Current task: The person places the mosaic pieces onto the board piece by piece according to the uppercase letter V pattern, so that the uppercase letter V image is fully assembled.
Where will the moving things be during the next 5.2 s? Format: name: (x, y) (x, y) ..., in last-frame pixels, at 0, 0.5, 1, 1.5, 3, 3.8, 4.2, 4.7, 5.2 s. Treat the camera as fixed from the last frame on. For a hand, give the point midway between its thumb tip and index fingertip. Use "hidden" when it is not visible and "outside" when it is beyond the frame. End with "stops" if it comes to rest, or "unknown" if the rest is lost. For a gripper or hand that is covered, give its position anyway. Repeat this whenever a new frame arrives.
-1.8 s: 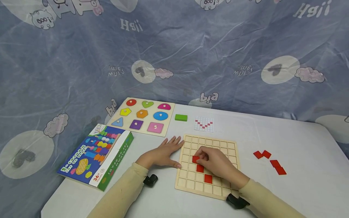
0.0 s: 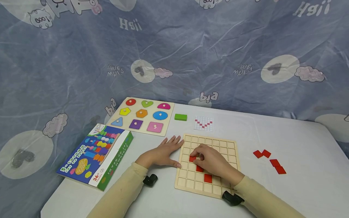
right hand: (196, 160) (196, 158) (199, 159) (206, 160) (246, 155) (259, 155) (257, 156) stops

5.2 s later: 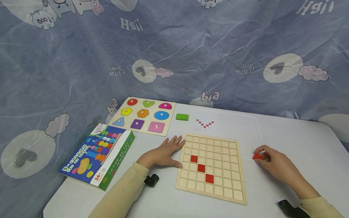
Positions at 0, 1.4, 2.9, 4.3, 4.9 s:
red square mosaic tile: (257, 157) (248, 153) (217, 155) (194, 151) (190, 150)
right hand: (260, 158) (252, 152) (223, 155) (198, 150) (194, 150)

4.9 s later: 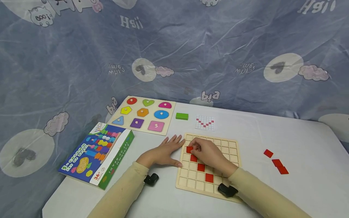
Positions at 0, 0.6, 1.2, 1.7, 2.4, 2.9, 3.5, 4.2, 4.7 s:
right hand: (194, 149) (192, 150) (191, 150) (191, 150) (194, 149) (199, 150) (210, 155) (225, 156) (243, 154)

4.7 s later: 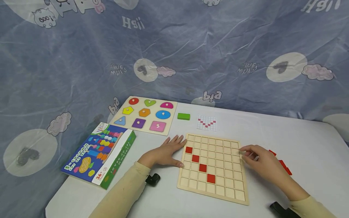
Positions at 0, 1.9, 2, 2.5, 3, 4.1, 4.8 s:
red square mosaic tile: (272, 153) (271, 154) (271, 154) (269, 153) (264, 154) (244, 162) (233, 168)
right hand: (245, 154) (276, 154) (275, 154) (274, 153) (268, 153) (247, 160) (237, 167)

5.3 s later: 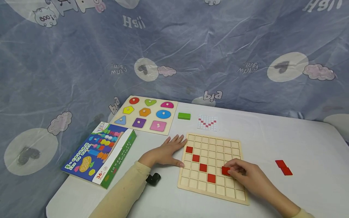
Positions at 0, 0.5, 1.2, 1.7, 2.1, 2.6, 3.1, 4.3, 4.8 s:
right hand: (230, 171) (226, 172) (225, 172) (224, 172) (224, 172) (224, 172) (227, 170) (251, 163) (267, 159)

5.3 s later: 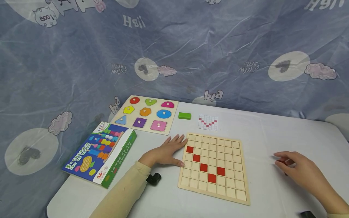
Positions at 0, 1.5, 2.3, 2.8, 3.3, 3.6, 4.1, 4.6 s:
red square mosaic tile: hidden (279, 162) (273, 160) (268, 160) (263, 160) (259, 162) (251, 162) (241, 163)
right hand: (279, 160) (282, 161) (277, 160) (273, 160) (268, 160) (264, 161) (256, 162) (247, 162)

